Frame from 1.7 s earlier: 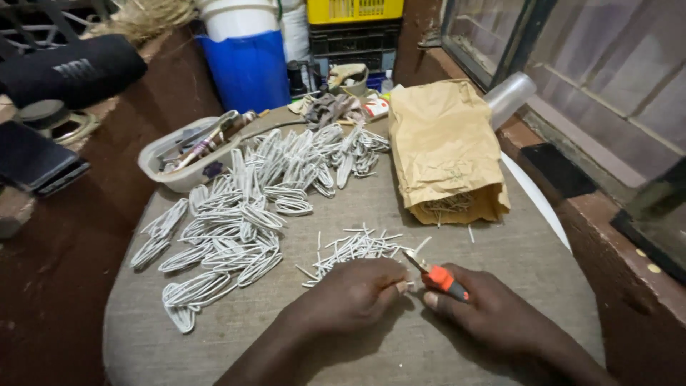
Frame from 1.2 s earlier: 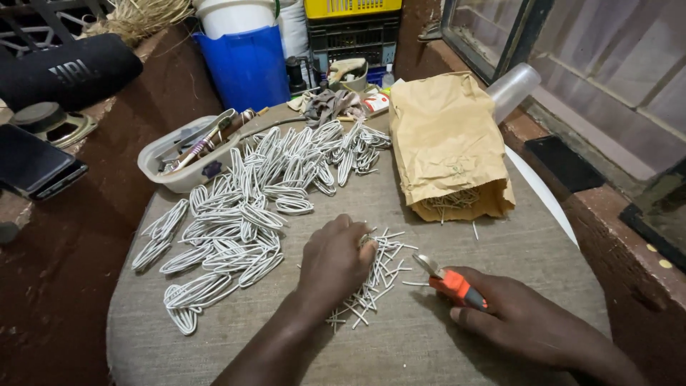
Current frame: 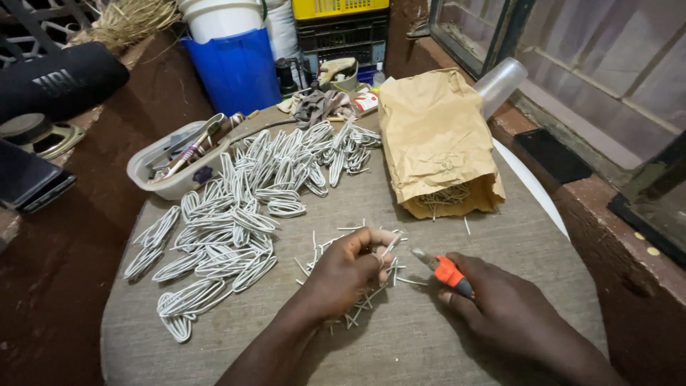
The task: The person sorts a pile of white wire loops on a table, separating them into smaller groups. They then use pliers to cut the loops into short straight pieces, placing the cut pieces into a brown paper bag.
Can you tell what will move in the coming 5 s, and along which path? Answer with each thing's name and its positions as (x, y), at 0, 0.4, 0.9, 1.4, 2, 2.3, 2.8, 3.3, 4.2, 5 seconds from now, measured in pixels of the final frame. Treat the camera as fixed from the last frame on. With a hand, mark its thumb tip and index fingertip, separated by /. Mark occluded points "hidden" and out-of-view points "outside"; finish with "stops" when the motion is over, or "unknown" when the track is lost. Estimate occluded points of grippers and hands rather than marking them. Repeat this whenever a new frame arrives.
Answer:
orange-handled cutting pliers: (446, 271) (437, 270) (432, 272) (434, 272) (443, 280) (451, 284) (459, 295) (459, 267) (436, 271) (438, 279)
short white wire piece: (390, 246) (405, 246) (419, 243) (422, 248) (432, 243) (439, 245) hidden hidden hidden hidden
short white wire piece: hidden hidden hidden hidden hidden hidden hidden (340, 223) (393, 237) (420, 253)
left hand: (387, 257)/(400, 244) (385, 260)/(402, 241) (402, 261)/(397, 219) (400, 263)/(405, 283) (399, 284)/(384, 313) (368, 259)/(372, 257) (363, 247)/(363, 249) (339, 217)/(348, 223) (387, 243)/(383, 243) (409, 263)/(397, 280)
right hand: (442, 295)/(439, 262) (432, 293)/(442, 254) (426, 293)/(423, 264) (435, 288)/(434, 275) (430, 301)/(436, 308) (445, 308)/(440, 300) (457, 321)/(444, 311) (455, 284)/(443, 283) (446, 295)/(458, 305) (429, 304)/(428, 282)

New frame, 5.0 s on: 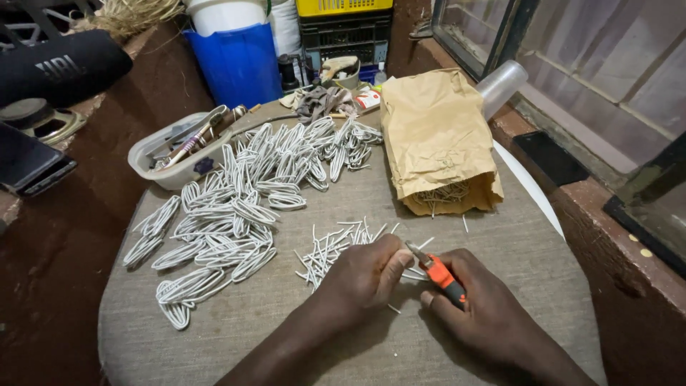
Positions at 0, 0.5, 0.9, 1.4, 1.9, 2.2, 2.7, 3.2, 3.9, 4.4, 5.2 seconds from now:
orange-handled cutting pliers: (437, 272) (435, 274) (457, 272) (454, 282) (454, 282) (449, 274) (440, 273) (438, 275) (442, 284) (449, 273) (445, 272)
short white wire piece: (420, 247) (420, 252) (440, 240) hidden hidden hidden hidden hidden hidden hidden hidden
short white wire piece: hidden hidden hidden hidden hidden (404, 240) (409, 239) (422, 247) (436, 249) (445, 236) hidden
left hand: (410, 256)/(398, 273) (405, 265)/(398, 293) (398, 282)/(400, 300) (364, 264)/(373, 276) (366, 259)/(366, 275) (394, 261)/(396, 270) (397, 256)/(398, 265) (407, 266)/(404, 275) (407, 279)/(410, 280) (374, 252)/(369, 261) (384, 250)/(387, 254)
right hand: (428, 296)/(427, 276) (429, 286)/(438, 278) (448, 293)/(444, 283) (449, 304)/(436, 288) (445, 304)/(442, 297) (444, 295)/(438, 268) (438, 296)/(436, 279) (423, 296)/(428, 292) (412, 292)/(418, 315) (430, 284)/(455, 297) (445, 291)/(469, 308)

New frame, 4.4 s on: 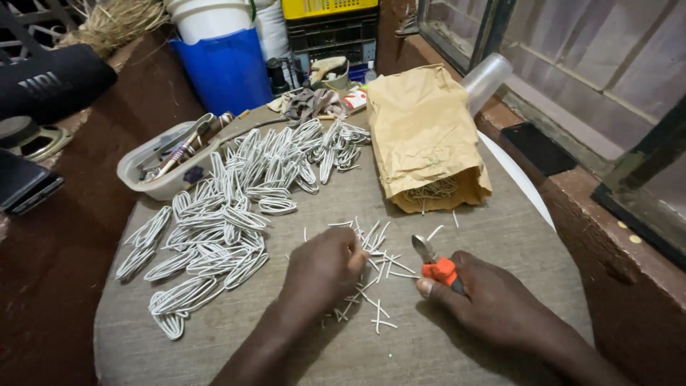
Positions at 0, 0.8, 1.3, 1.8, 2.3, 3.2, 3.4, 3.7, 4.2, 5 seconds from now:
orange-handled cutting pliers: (438, 271) (436, 270) (422, 268) (431, 277) (439, 271) (445, 280) (438, 287) (436, 275) (429, 269) (427, 273)
short white wire piece: hidden (383, 228) (404, 241) (421, 246) (434, 234) (411, 242) stops
short white wire piece: hidden hidden hidden hidden hidden hidden hidden (382, 234) (399, 239) (416, 245)
left hand: (364, 253)/(360, 262) (373, 251)/(376, 255) (382, 265)/(386, 266) (395, 272)/(397, 272) (395, 282)/(394, 290) (351, 259)/(349, 270) (346, 245)/(350, 256) (371, 255)/(377, 260) (388, 259)/(392, 269) (397, 269)/(400, 282)
right hand: (421, 283)/(446, 294) (436, 289)/(461, 304) (434, 291)/(445, 293) (409, 297)/(414, 300) (426, 290)/(432, 306) (442, 304)/(422, 292) (429, 310)/(417, 301) (429, 294)/(426, 295) (420, 289)/(423, 270) (408, 283)/(428, 290)

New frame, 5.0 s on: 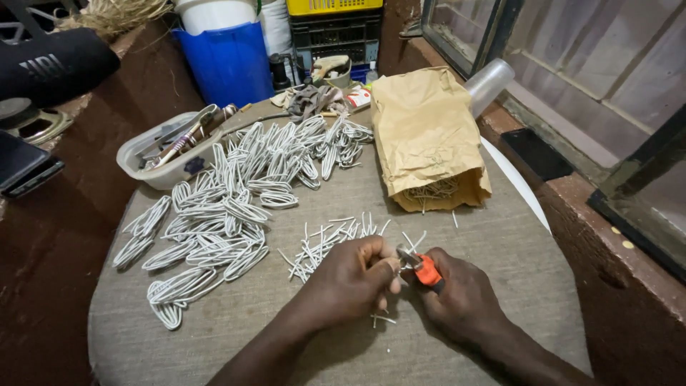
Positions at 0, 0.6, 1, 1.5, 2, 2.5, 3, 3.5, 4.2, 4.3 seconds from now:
orange-handled cutting pliers: (426, 270) (432, 268) (445, 277) (449, 281) (439, 283) (427, 256) (418, 253) (421, 255) (432, 278) (418, 290)
short white wire piece: (417, 242) (421, 246) (428, 243) (428, 248) (428, 264) hidden hidden hidden hidden hidden
short white wire piece: hidden hidden hidden hidden (365, 230) (400, 226) (399, 228) (406, 227) (427, 242) (427, 259)
left hand: (398, 265)/(401, 278) (399, 270)/(398, 284) (360, 258)/(390, 259) (358, 257)/(365, 244) (362, 243)/(366, 248) (386, 246)/(392, 236) (383, 249)/(392, 245) (388, 244)/(395, 250) (398, 264)/(405, 264) (390, 265)/(395, 274)
right hand: (407, 279)/(426, 287) (434, 282)/(439, 272) (429, 288)/(454, 295) (441, 303)/(449, 296) (441, 304)/(465, 297) (424, 275)/(452, 290) (414, 280)/(439, 285) (406, 284)/(404, 255) (412, 298)/(411, 296) (410, 321)/(416, 328)

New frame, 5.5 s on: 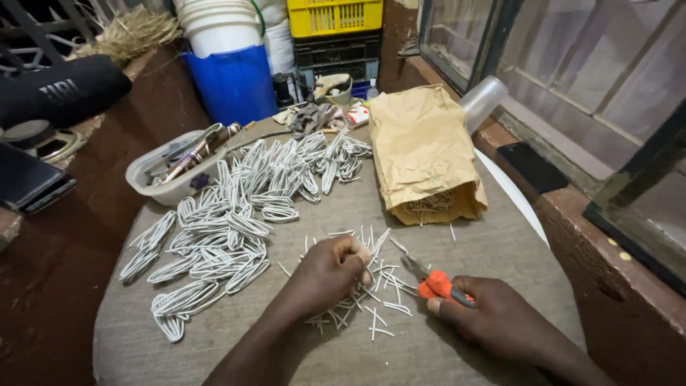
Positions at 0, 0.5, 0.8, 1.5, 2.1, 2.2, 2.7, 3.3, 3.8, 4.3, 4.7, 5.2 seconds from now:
orange-handled cutting pliers: (434, 284) (419, 275) (417, 273) (425, 281) (429, 275) (426, 275) (425, 281) (406, 273) (410, 277) (415, 275) (436, 269) (436, 291)
short white wire piece: (378, 244) (398, 248) (398, 246) (415, 254) (417, 244) (419, 246) (428, 254) stops
short white wire piece: hidden hidden hidden hidden hidden hidden hidden (376, 269) (391, 263) (395, 261) hidden hidden
left hand: (366, 257)/(372, 267) (382, 267)/(386, 273) (380, 266)/(384, 274) (392, 267)/(392, 284) (358, 259)/(360, 266) (365, 275)/(359, 280) (350, 255)/(344, 281) (368, 270)/(361, 282) (379, 265)/(374, 285) (386, 267)/(375, 285) (385, 272)/(375, 289) (344, 277)/(350, 291)
right hand: (431, 302)/(458, 320) (428, 295)/(445, 299) (412, 301)/(430, 272) (406, 291)/(414, 306) (423, 293)/(421, 286) (424, 295)/(420, 278) (427, 300)/(440, 313) (409, 293)/(426, 307) (406, 302)/(419, 291) (408, 291)/(417, 287) (427, 290)/(426, 303) (442, 321)/(421, 294)

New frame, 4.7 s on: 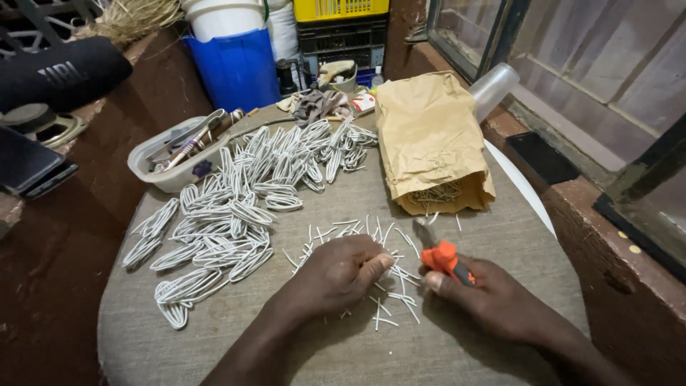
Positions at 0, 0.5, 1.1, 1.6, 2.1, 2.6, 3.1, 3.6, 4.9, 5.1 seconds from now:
orange-handled cutting pliers: (441, 257) (440, 279) (427, 268) (417, 264) (420, 258) (422, 265) (440, 277) (430, 274) (419, 253) (415, 253)
short white wire piece: hidden hidden (388, 241) (395, 240) (408, 231) (414, 230) (425, 246) hidden hidden hidden
left hand: (389, 259)/(378, 277) (347, 264)/(353, 279) (371, 255)/(379, 251) (377, 254)/(382, 256) (383, 247)/(372, 267) (383, 256)/(370, 270) (359, 248)/(366, 248) (375, 245)/(362, 252) (372, 234)/(377, 235) (372, 237)/(372, 239)
right hand: (431, 278)/(429, 291) (446, 309)/(424, 282) (429, 294)/(426, 288) (414, 287)/(407, 266) (401, 274)/(415, 272) (402, 288)/(417, 300) (426, 292)/(463, 300) (435, 295)/(455, 299) (427, 278)/(447, 286) (423, 277)/(437, 282)

